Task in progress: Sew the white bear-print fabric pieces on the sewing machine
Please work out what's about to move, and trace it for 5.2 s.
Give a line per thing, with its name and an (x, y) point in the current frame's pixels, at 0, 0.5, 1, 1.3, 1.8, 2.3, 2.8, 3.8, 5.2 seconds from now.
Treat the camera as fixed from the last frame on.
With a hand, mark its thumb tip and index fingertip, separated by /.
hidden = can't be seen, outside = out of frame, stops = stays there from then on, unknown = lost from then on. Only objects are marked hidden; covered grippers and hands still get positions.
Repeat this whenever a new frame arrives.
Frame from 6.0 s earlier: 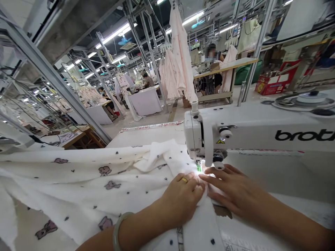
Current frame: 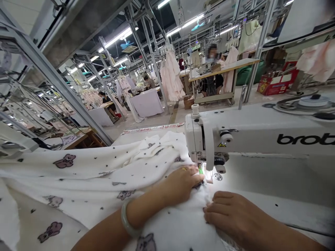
large white bear-print fabric panel: (139, 181) (138, 180) (139, 174) (139, 171) (138, 174) (139, 166) stops
left hand: (190, 185)/(204, 181) (193, 190)/(206, 183) (188, 174)/(196, 172) (189, 185)/(202, 184) (208, 203)/(203, 188) (196, 171)/(181, 177) (201, 190)/(199, 186) (196, 185)/(200, 185) (189, 192)/(196, 188)
right hand: (211, 214)/(208, 228) (210, 201)/(202, 211) (208, 186)/(206, 197) (208, 185)/(204, 194) (211, 182)/(204, 184) (208, 185)/(205, 191) (212, 196)/(214, 203) (212, 185)/(202, 182) (212, 213)/(214, 218)

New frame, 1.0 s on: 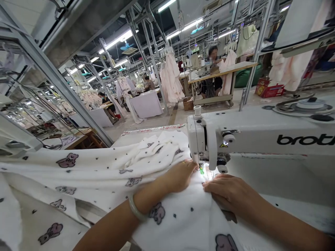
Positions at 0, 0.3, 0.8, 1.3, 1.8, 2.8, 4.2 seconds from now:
large white bear-print fabric panel: (141, 174) (141, 172) (140, 175) (141, 167) stops
left hand: (190, 174)/(198, 173) (191, 186)/(204, 184) (210, 203)/(205, 188) (198, 171)/(183, 177) (203, 190)/(200, 186) (198, 186)/(201, 185) (191, 192)/(198, 189)
right hand: (210, 186)/(207, 197) (209, 185)/(206, 194) (212, 182)/(205, 184) (210, 185)/(207, 192) (214, 196)/(215, 203) (214, 185)/(204, 182) (214, 213)/(216, 217)

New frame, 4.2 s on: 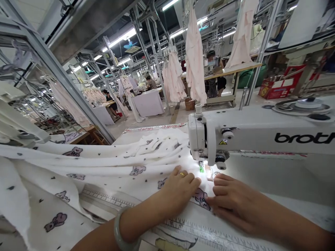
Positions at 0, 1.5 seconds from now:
left hand: (190, 188)/(197, 185) (199, 189)/(197, 192)
right hand: (213, 208)/(214, 212) (212, 193)/(211, 198)

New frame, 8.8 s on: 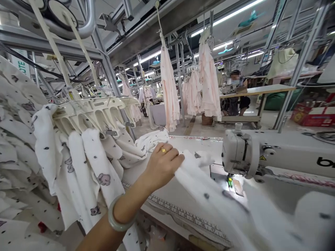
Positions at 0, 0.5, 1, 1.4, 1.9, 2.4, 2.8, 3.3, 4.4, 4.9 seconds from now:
small ruffled bear-print fabric piece: (215, 199) (191, 197) (205, 185) (207, 179) (210, 171) (210, 171) (209, 171) (207, 168) (202, 165) (201, 165)
left hand: (178, 159)/(183, 162) (187, 169)/(197, 170) (218, 203)/(222, 195) (227, 206)/(232, 200) (225, 192)/(232, 191) (224, 190)/(232, 190) (221, 196)/(234, 198) (224, 187)/(233, 190) (222, 187)/(230, 186) (220, 185)/(229, 185)

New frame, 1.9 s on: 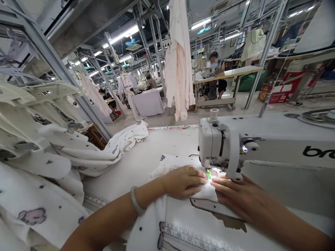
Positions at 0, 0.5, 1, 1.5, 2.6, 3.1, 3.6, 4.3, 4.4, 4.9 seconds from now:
small ruffled bear-print fabric piece: (181, 176) (182, 174) (181, 175) (178, 171) (173, 166) (173, 166) (153, 155) (152, 157) stops
small ruffled bear-print fabric piece: (147, 230) (147, 230) (147, 230) (147, 230) (147, 230) (147, 230) (147, 230) (186, 223) (188, 223) (187, 217)
left hand: (202, 190)/(209, 186) (201, 187)/(209, 184) (199, 194)/(211, 194) (201, 183)/(210, 184) (200, 183)/(207, 179) (198, 180)/(207, 178) (176, 150)/(178, 145) (204, 187)/(203, 179) (204, 193)/(209, 188) (201, 197)/(210, 189)
right hand: (219, 197)/(208, 185) (222, 199)/(210, 183) (226, 200)/(215, 192) (225, 195)/(215, 185) (221, 197)/(211, 182) (223, 194)/(215, 182) (226, 190)/(217, 181) (223, 214)/(225, 219) (224, 214)/(225, 220) (219, 202)/(207, 187)

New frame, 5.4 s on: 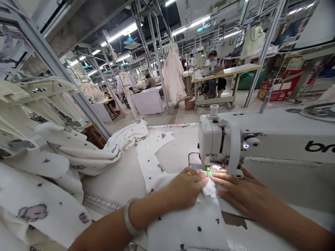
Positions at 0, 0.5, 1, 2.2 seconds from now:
small ruffled bear-print fabric piece: (186, 211) (187, 211) (185, 199) (187, 192)
left hand: (200, 189)/(210, 183) (202, 192)/(211, 192) (200, 180)/(208, 181) (194, 169)/(197, 165)
right hand: (219, 190)/(208, 178) (228, 191)/(213, 191) (221, 191)/(212, 180) (224, 187)/(216, 181)

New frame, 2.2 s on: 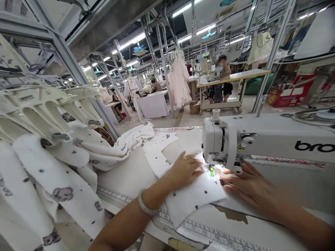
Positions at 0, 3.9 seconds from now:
large white bear-print fabric panel: (73, 157) (140, 200)
left hand: (198, 169)/(202, 165) (188, 208)/(193, 192)
right hand: (227, 185)/(220, 180) (185, 191)/(186, 181)

